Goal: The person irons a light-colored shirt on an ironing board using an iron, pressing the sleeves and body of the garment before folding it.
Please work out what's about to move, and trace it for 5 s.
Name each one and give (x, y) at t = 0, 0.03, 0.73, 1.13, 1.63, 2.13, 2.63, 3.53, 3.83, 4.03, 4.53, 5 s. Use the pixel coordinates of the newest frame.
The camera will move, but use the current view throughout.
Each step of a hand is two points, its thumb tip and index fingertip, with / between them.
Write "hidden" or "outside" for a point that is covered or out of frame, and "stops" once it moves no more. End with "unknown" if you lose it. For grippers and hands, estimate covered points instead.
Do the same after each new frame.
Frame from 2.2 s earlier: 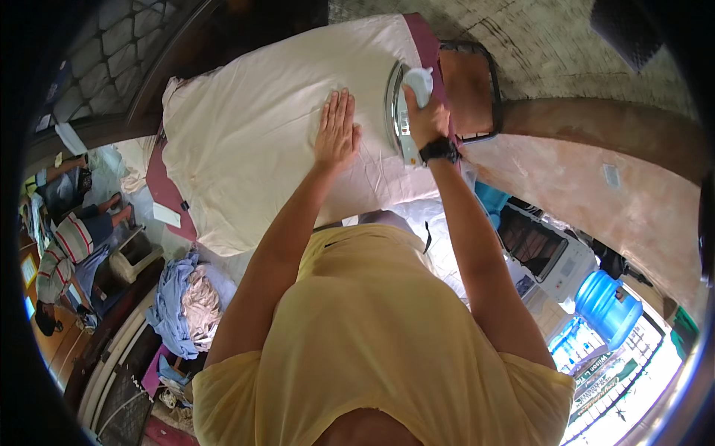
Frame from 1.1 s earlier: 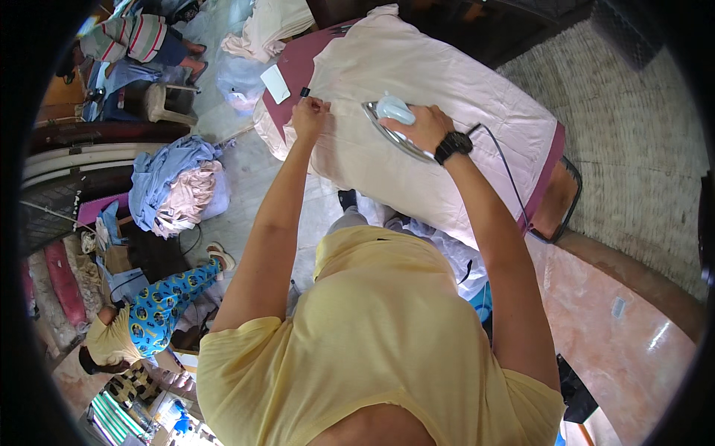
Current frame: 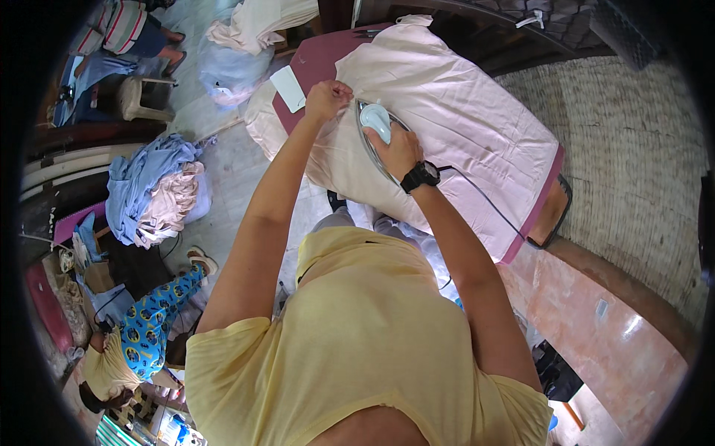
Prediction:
white and pale blue steam iron: (380, 138) (379, 138) (370, 136) (443, 154) (513, 195) (518, 192) (504, 177) (476, 159) (516, 185) (486, 168) (516, 184) (504, 187)
left hand: (350, 97)/(349, 92) (350, 98)/(350, 92) (353, 98)/(351, 93) (352, 94)/(348, 91) (362, 101)/(344, 94) (354, 92)/(341, 91) (351, 90)/(338, 91) (350, 89)/(338, 89) stops
right hand: (368, 131)/(389, 133) (366, 132)/(388, 134) (358, 119)/(379, 129) (437, 131)/(449, 155) (529, 182)/(524, 190) (526, 184)/(523, 192) (511, 168)/(508, 178) (474, 149)/(471, 154) (516, 177)/(513, 182) (481, 159)/(480, 163) (515, 172)/(511, 179) (505, 172)/(499, 180)

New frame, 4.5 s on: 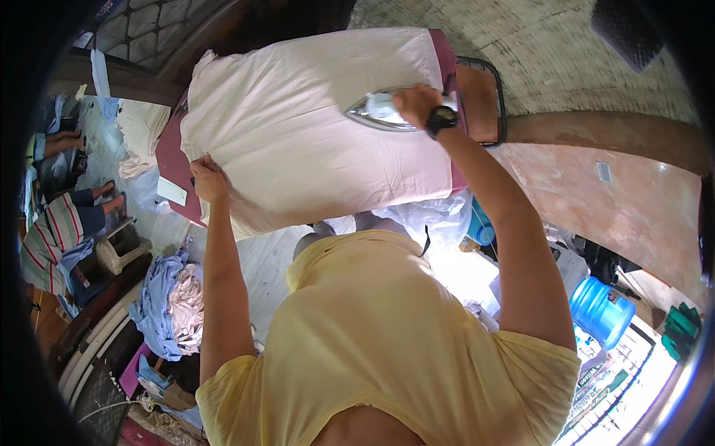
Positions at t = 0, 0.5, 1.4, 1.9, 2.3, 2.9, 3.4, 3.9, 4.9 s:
white and pale blue steam iron: (395, 109) (382, 125) (446, 184) (483, 116) (483, 105) (491, 109) stops
pale pink shirt: (311, 129) (308, 126) (320, 124) (320, 124) (320, 124) (323, 127) (329, 118) (350, 116) (323, 129)
right hand: (389, 98)/(397, 105) (373, 109)/(384, 117) (441, 165)/(448, 174) (482, 85)/(489, 96) (479, 74)/(487, 100) (425, 80)/(434, 78) (433, 92)/(444, 88) (431, 181)/(438, 179) (425, 79)/(437, 82)

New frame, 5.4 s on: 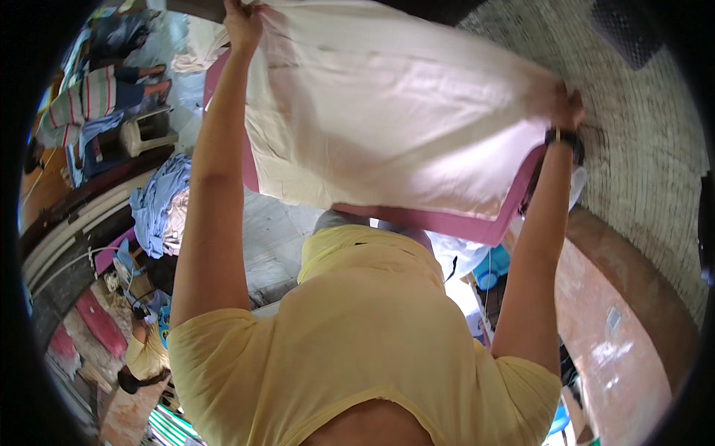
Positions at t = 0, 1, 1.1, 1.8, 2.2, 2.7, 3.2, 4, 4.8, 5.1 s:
pale pink shirt: (385, 106) (401, 116) (400, 116) (402, 112) (407, 114) (401, 113) (404, 113) (389, 111) stops
left hand: (266, 7)/outside (278, 158)/(265, 155) (337, 182)/(337, 170) (466, 209)/(477, 198) (464, 203)/(464, 201) (460, 208)/(469, 204) (460, 215)/(468, 211) (458, 209)/(458, 207) (457, 213)/(460, 208) (456, 212)/(466, 204)
right hand: (553, 85)/(562, 89) (492, 207)/(495, 217) (488, 208)/(492, 214) (493, 202)/(498, 208) (484, 191)/(484, 189) (484, 204)/(494, 202) (486, 198)/(484, 193) (470, 193)/(472, 190) (471, 197)/(468, 190) (489, 191)/(493, 191)

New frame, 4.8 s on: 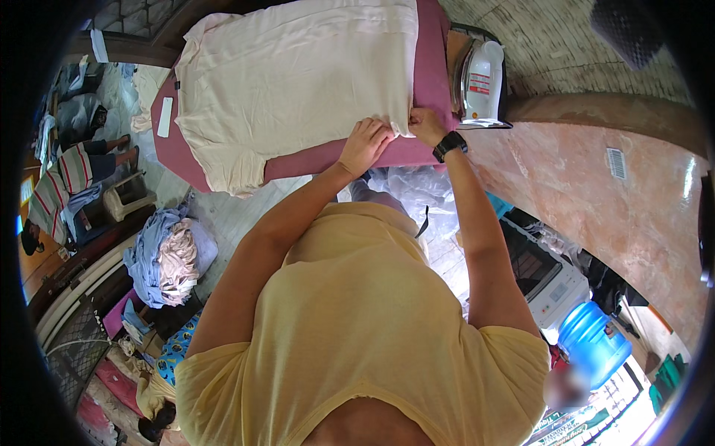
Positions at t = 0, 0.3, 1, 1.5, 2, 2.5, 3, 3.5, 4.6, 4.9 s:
pale pink shirt: (293, 84) (295, 85) (302, 85) (299, 84) (296, 85) (296, 85) (296, 84) (297, 84) (302, 84) (307, 81)
left hand: (390, 142)/(390, 134) (392, 143)/(397, 131) (393, 127)/(395, 119) (389, 132)/(387, 124) (392, 140)/(390, 136) (390, 138)/(388, 135) (389, 140)/(389, 135) (389, 140)/(390, 135) (395, 149)/(401, 126) (402, 156)/(405, 121)
right hand: (402, 125)/(398, 121) (418, 112)/(424, 111) (417, 128)/(428, 129) (411, 123)/(406, 119) (405, 120)/(402, 117) (402, 123)/(403, 120) (403, 123)/(396, 120) (403, 123)/(395, 117) (422, 137)/(431, 128) (425, 137)/(434, 131)

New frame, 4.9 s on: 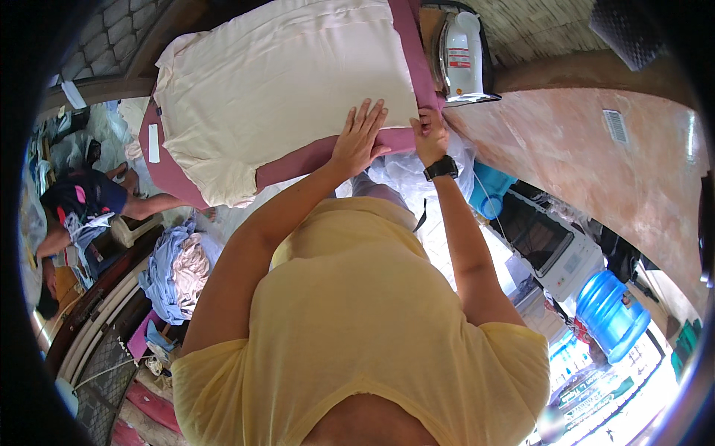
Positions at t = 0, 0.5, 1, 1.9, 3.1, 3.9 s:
white and pale blue steam iron: (459, 56) (459, 56) (413, 49) (406, 109) (362, 56) (253, 87)
left hand: (390, 144)/(386, 108) (404, 162)/(414, 125) (412, 165)/(413, 130) (380, 23)/(397, 17) (196, 126)/(184, 126) (174, 140)/(172, 152)
right hand: (412, 121)/(419, 113) (448, 74)/(469, 67) (397, 28)/(419, 39) (399, 100)/(417, 112) (349, 64)/(374, 50) (242, 99)/(262, 77)

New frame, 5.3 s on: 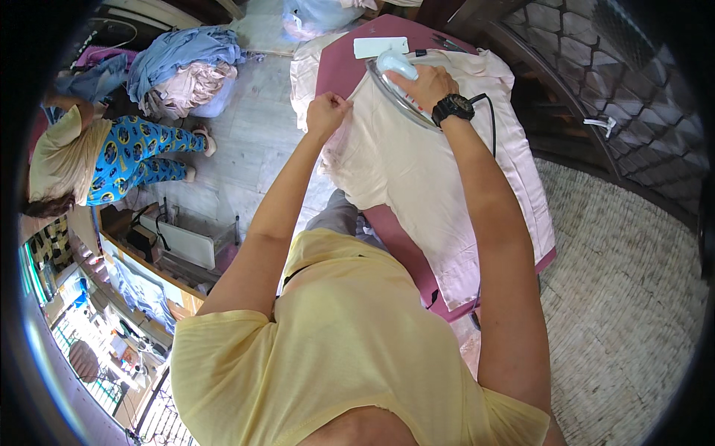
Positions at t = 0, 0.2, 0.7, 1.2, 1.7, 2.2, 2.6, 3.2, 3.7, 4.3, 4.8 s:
white and pale blue steam iron: (404, 88) (400, 88) (399, 87) (412, 96) (411, 96) (404, 94) (381, 95) (372, 89) (367, 94) (400, 151) (433, 223)
left hand: (350, 101)/(341, 106) (351, 99)/(343, 101) (361, 91)/(355, 96) (368, 80)/(365, 85) (367, 76)/(355, 71) (359, 93)/(345, 97) (347, 106)/(334, 110) (342, 112)/(335, 113) (340, 111)/(335, 113) (338, 109)/(335, 113) (347, 114)/(335, 115)
right hand: (387, 76)/(410, 77) (381, 77)/(406, 76) (380, 77)/(404, 75) (392, 83)/(420, 86) (394, 84)/(421, 85) (386, 84)/(414, 82) (366, 88)/(393, 78) (346, 85)/(377, 79) (345, 90)/(377, 85) (382, 146)/(405, 145) (416, 217)/(431, 215)

